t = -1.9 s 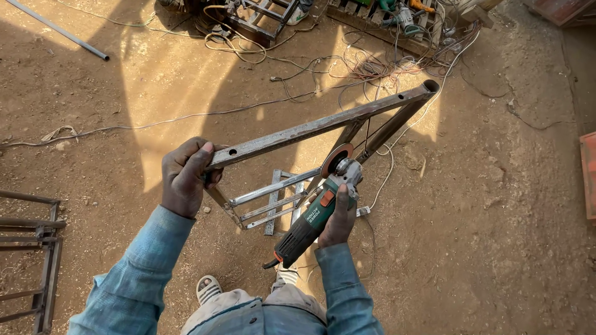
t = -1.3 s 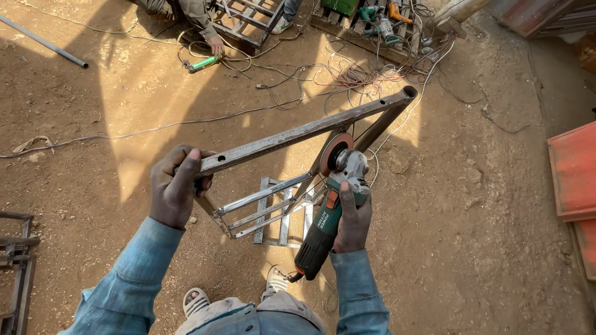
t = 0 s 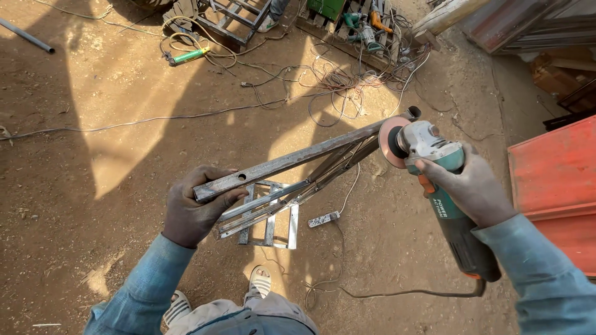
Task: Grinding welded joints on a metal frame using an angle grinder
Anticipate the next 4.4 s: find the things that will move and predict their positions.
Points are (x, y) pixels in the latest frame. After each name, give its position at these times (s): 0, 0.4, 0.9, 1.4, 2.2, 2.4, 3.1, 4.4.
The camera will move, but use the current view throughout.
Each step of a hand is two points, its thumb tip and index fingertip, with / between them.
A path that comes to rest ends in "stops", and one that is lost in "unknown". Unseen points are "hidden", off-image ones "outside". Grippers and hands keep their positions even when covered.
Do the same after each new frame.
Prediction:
green angle grinder: (445, 195) (446, 171) (416, 174) (381, 178) (330, 188) (366, 177) (370, 193) (389, 189)
welded metal tube frame: (323, 169) (307, 179) (301, 180) (297, 185) (288, 190) (293, 185) (294, 191) (300, 187)
left hand: (243, 191)/(233, 176) (247, 192)/(231, 187) (231, 186)/(223, 202) (235, 191)/(228, 202) (234, 189)/(232, 196) (235, 190)/(231, 198) (233, 186)/(231, 193) (229, 184)/(231, 190)
right hand: (415, 162)/(435, 156) (389, 155)/(415, 148) (351, 161)/(388, 169) (314, 173)/(339, 143) (252, 193)/(268, 132) (300, 173)/(325, 142) (303, 192)/(329, 145) (327, 182)/(346, 146)

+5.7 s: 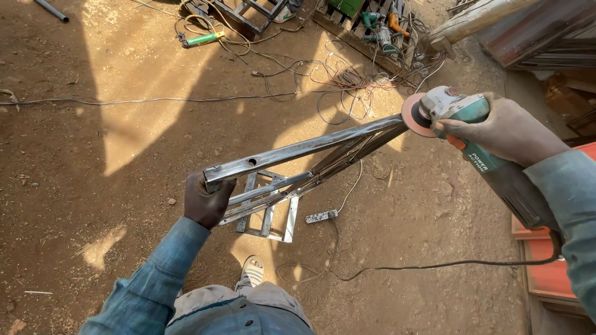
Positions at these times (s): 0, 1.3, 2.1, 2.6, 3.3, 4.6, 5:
green angle grinder: (481, 154) (491, 145) (480, 136) (452, 154) (489, 147) (353, 275) (340, 264)
welded metal tube frame: (328, 164) (327, 161) (327, 160) (329, 161) (330, 153) (332, 154) (337, 153)
left hand: (235, 176)/(233, 188) (233, 175)/(232, 184) (234, 175)/(235, 185) (232, 176)/(237, 178) (231, 174)/(231, 184) (268, 157)/(237, 152) (266, 146)/(241, 150)
right hand: (431, 126)/(458, 139) (438, 116)/(469, 133) (434, 105)/(452, 115) (400, 127)/(429, 132) (451, 119)/(484, 108) (361, 250)/(362, 248) (341, 238)/(344, 232)

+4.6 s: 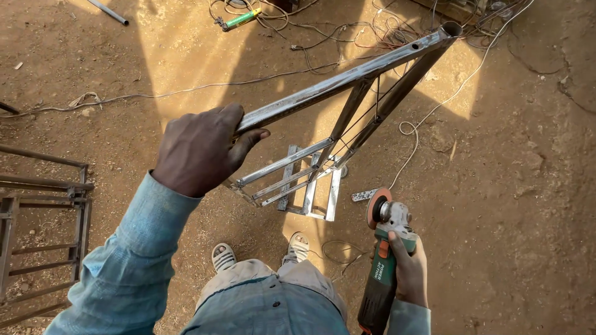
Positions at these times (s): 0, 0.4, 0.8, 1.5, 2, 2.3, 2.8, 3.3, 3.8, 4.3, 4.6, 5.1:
green angle grinder: (384, 261) (370, 248) (342, 226) (298, 204) (300, 202) (301, 205) (304, 204) (304, 220) (308, 224) (309, 221) (308, 222) (306, 214)
welded metal tube frame: (341, 126) (346, 124) (359, 121) (369, 123) (371, 128) (370, 129) (369, 132) (370, 136) stops
left hand: (265, 134)/(232, 131) (257, 122)/(235, 128) (256, 117)/(258, 108) (257, 109)/(268, 87) (262, 122)/(273, 98) (265, 126)/(275, 102) (272, 136)/(276, 110) (274, 140)/(276, 118) (280, 143)/(280, 122) stops
right hand: (393, 233)/(396, 231) (370, 220)/(376, 213) (335, 206)/(340, 198) (283, 186)/(273, 176) (285, 185)/(277, 176) (284, 187)/(278, 178) (281, 183)/(275, 177) (284, 195)/(278, 204) (288, 199)/(283, 209) (290, 198)/(283, 208) (290, 200)/(285, 207) (290, 195)/(281, 199)

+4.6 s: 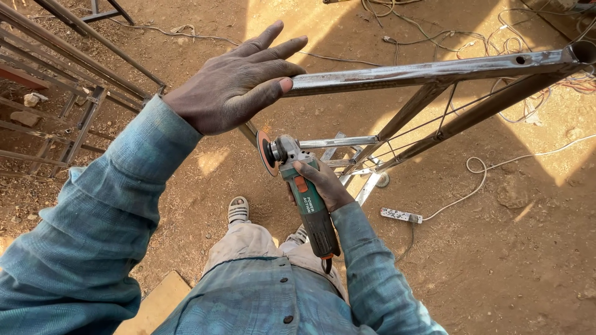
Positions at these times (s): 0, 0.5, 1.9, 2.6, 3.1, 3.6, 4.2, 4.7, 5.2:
green angle grinder: (304, 195) (300, 183) (306, 199) (333, 240) (351, 251) (334, 225) (306, 199) stops
left hand: (284, 87)/(303, 73) (285, 89)/(302, 73) (286, 94)/(301, 76) (289, 104)/(288, 93) (298, 96)/(281, 88) (297, 103)/(270, 108) (293, 116)/(267, 108) (282, 98)/(263, 99) (276, 99)/(265, 99)
right hand: (294, 165)/(290, 172) (290, 155)/(285, 159) (299, 163)/(288, 177) (322, 212)/(328, 210) (349, 223)/(347, 225) (329, 201)/(326, 200) (299, 177)/(298, 176) (299, 176)/(295, 176) (299, 178)/(293, 179)

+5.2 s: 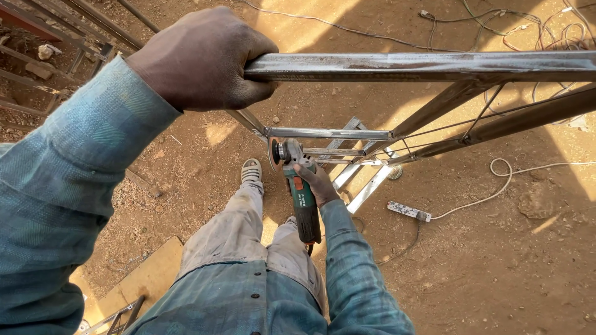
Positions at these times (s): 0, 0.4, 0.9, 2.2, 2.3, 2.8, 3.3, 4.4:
green angle grinder: (301, 191) (302, 193) (301, 192) (302, 194) (308, 195) (327, 174) (315, 169) (343, 186)
welded metal tube frame: (414, 121) (416, 122) (418, 120) (413, 113) (413, 114) (412, 108) (416, 107) (412, 113)
right hand: (295, 168)/(290, 166) (295, 169)/(292, 169) (303, 162)/(290, 172) (295, 170)/(294, 174) (296, 171)/(298, 172) (311, 172)/(340, 165) (298, 168)/(327, 159) (337, 162)/(359, 168)

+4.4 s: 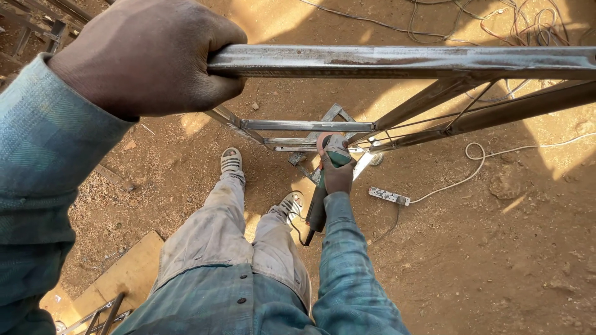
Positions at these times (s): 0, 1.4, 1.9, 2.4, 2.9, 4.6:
green angle grinder: (326, 179) (324, 163) (276, 153) (298, 158) (322, 167) (332, 251)
left hand: (226, 78)/(209, 77) (229, 84)/(223, 80) (226, 83)/(217, 78) (229, 80)/(221, 74) (229, 86)/(211, 77) unknown
right hand: (320, 154)/(342, 159) (304, 159)/(335, 158) (262, 163)/(291, 148) (279, 164)/(308, 155) (303, 169)/(332, 164) (329, 229)/(344, 233)

